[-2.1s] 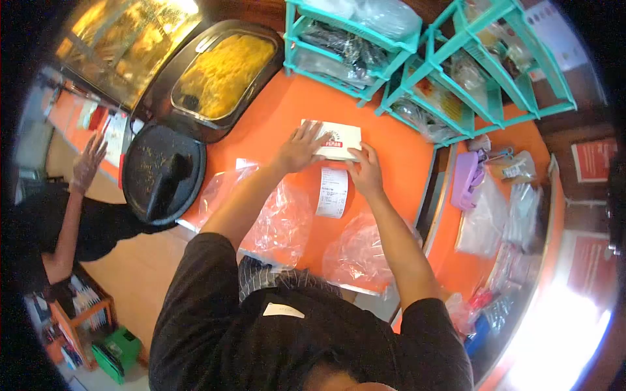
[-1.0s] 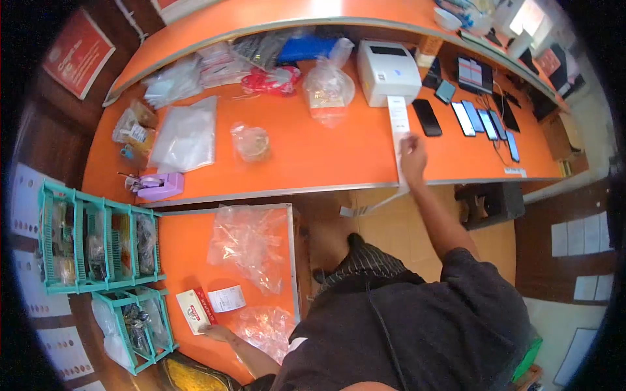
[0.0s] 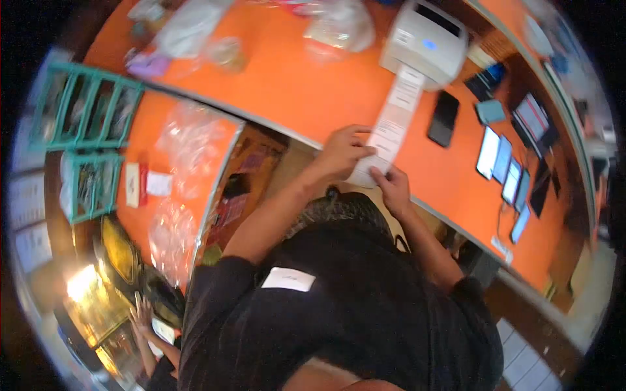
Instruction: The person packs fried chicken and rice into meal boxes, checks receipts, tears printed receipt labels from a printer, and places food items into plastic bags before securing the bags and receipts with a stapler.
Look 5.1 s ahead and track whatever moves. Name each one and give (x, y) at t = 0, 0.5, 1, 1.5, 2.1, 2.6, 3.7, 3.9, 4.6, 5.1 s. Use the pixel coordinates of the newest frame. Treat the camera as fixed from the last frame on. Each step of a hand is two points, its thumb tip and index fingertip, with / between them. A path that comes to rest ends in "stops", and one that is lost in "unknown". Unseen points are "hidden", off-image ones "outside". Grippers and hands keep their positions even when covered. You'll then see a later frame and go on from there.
long strip of printed labels: (391, 125) (394, 121) (396, 118) (395, 118) (385, 102) (385, 102) (385, 102) (385, 102) (385, 102) (392, 116)
small white printed label: (387, 135) (387, 135) (389, 137) (390, 139) (321, 129) (149, 163) (110, 194) (117, 183) (367, 122) (387, 126)
left hand: (375, 151)/(374, 133) (372, 160)/(368, 144) (390, 153)/(392, 144) (386, 140)/(384, 137) (309, 154)/(304, 145) (133, 195)/(138, 194) (113, 207)/(116, 205) (118, 197)/(122, 195) (301, 112)/(301, 103) (386, 125)/(382, 109)
right hand: (373, 169)/(371, 168) (395, 150)/(392, 150) (393, 152)/(389, 149) (392, 153)/(391, 149) (333, 117)/(329, 125) (135, 155)/(142, 155) (104, 184)/(109, 184) (113, 173)/(118, 172) (374, 119)/(375, 125) (395, 128)/(397, 133)

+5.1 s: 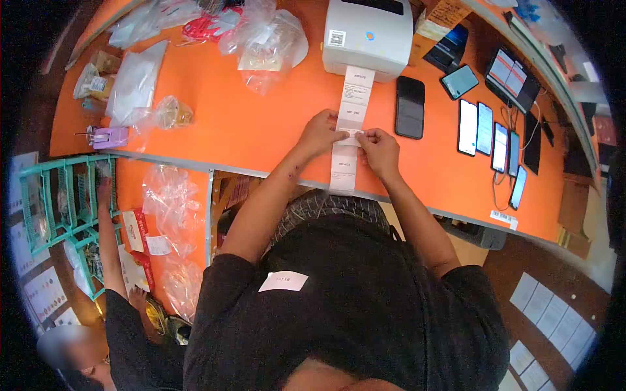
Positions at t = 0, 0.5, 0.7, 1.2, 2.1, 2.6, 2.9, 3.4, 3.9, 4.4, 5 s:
long strip of printed labels: (349, 127) (351, 124) (353, 134) (354, 149) (354, 149) (359, 154) (356, 151) (356, 139) stops
left hand: (347, 136)/(340, 119) (347, 118)/(334, 94) (365, 109)/(362, 101) (372, 110)/(366, 110) (368, 103)/(368, 98) (369, 104)/(367, 100) (372, 103)/(366, 96) (365, 107)/(361, 100) stops
right hand: (358, 135)/(363, 139) (364, 107)/(363, 107) (368, 109)/(365, 105) (374, 113)/(371, 106) (372, 113)/(371, 103) (376, 110)/(375, 102) (371, 117)/(371, 106) (370, 107)/(366, 104) (372, 111)/(369, 103) stops

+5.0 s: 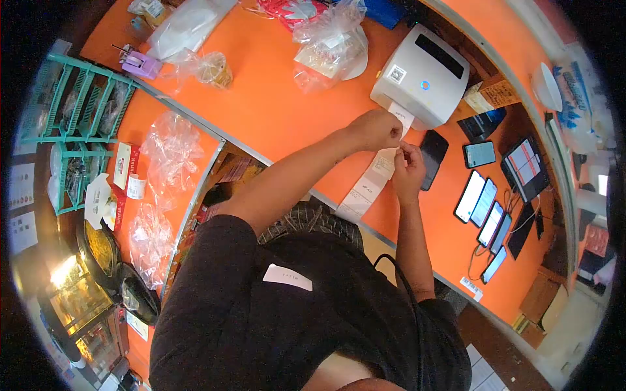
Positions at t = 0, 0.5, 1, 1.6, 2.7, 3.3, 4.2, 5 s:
long strip of printed labels: (379, 168) (377, 169) (372, 181) (375, 138) stops
small white printed label: hidden hidden hidden (337, 109) (155, 156) stops
left hand: (398, 142)/(391, 139) (396, 146)/(391, 139) (406, 149)/(402, 146) (303, 137)/(295, 136) (128, 176)/(125, 174) (128, 177)/(126, 172) (126, 176)/(124, 163) (128, 173)/(121, 165)
right hand: (399, 151)/(400, 144) (397, 154)/(397, 145) (403, 151)/(405, 144) (325, 137)/(316, 136) (129, 165)/(134, 160) (126, 166)/(133, 154) (132, 162)/(136, 163) (136, 164)/(139, 164)

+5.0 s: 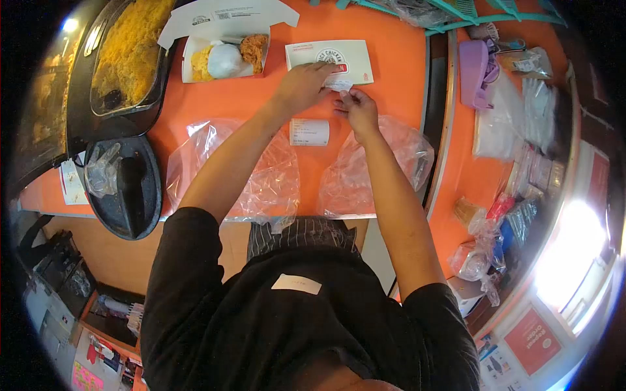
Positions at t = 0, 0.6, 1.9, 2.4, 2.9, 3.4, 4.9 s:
closed white and red meal box: (330, 64) (330, 64) (321, 61) (386, 81) (438, 222) (410, 179) (393, 186)
clear plastic bag: (370, 168) (370, 168) (370, 168) (370, 168) (401, 153) (394, 162) (379, 170)
left hand: (328, 88)/(337, 67) (332, 88)/(335, 66) (302, 80)/(283, 57) (354, 203)/(340, 169) (413, 173)/(401, 168) (442, 237)/(448, 224) (393, 183)/(382, 179)
right hand: (342, 92)/(340, 93) (341, 91)/(340, 90) (357, 55)/(351, 64) (427, 99)/(420, 86) (460, 251)/(456, 223) (423, 206)/(435, 186) (406, 200)/(417, 186)

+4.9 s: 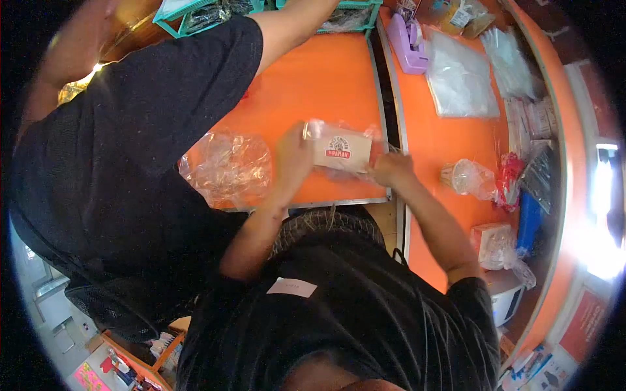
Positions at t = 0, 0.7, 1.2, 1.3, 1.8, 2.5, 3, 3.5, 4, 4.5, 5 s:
closed white and red meal box: (340, 150) (333, 164) (309, 165) (311, 160) (327, 159) (335, 177) (339, 148) (329, 164) stops
clear plastic bag: (342, 152) (338, 161) (319, 169) (323, 166) (334, 170) (331, 155) (340, 125) (334, 165) (324, 161) (331, 171) (329, 179)
left hand: (317, 131)/(310, 133) (334, 166)/(333, 130) (368, 197)/(379, 185) (348, 194)/(351, 168) (335, 183)/(333, 175) outside outside (309, 154)/(308, 145) (316, 165)/(307, 147) (333, 170)/(332, 162) (338, 177)/(333, 158)
right hand: (359, 162)/(377, 153) (368, 176)/(366, 156) (334, 179)/(332, 167) (339, 178)/(335, 170) (335, 191)/(329, 173) (346, 166)/(346, 156) (372, 140)/(371, 136) (356, 160)/(351, 147) (335, 167)/(332, 159) (399, 197)/(378, 174) (445, 6)/(443, 1)

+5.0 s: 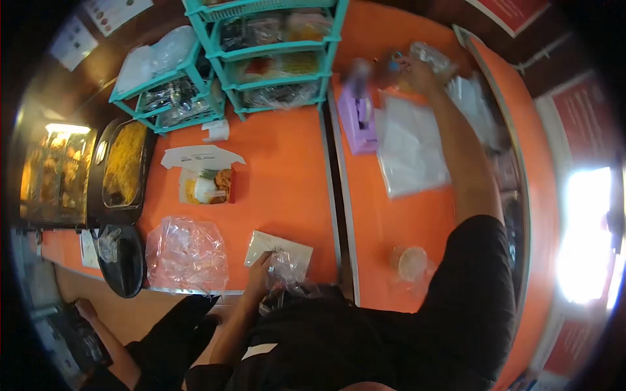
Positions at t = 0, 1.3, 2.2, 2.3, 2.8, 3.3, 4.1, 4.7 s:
clear plastic bag: (283, 265) (285, 269) (283, 282) (279, 286) (289, 281) (269, 258) (268, 266) (269, 268)
left hand: (286, 274)/(280, 255) (277, 279)/(274, 262) (272, 284)/(272, 271) (269, 284)/(270, 273) (271, 280)/(272, 274) (274, 265)/(276, 261) (272, 268)/(274, 260) (276, 273)/(280, 266)
right hand: (401, 69)/(398, 63) (422, 73)/(413, 74) (284, 273)/(287, 267) (275, 280)/(276, 270) (282, 278)/(283, 269) (281, 284)/(280, 273) (285, 279)/(288, 275) (287, 276)/(288, 273)

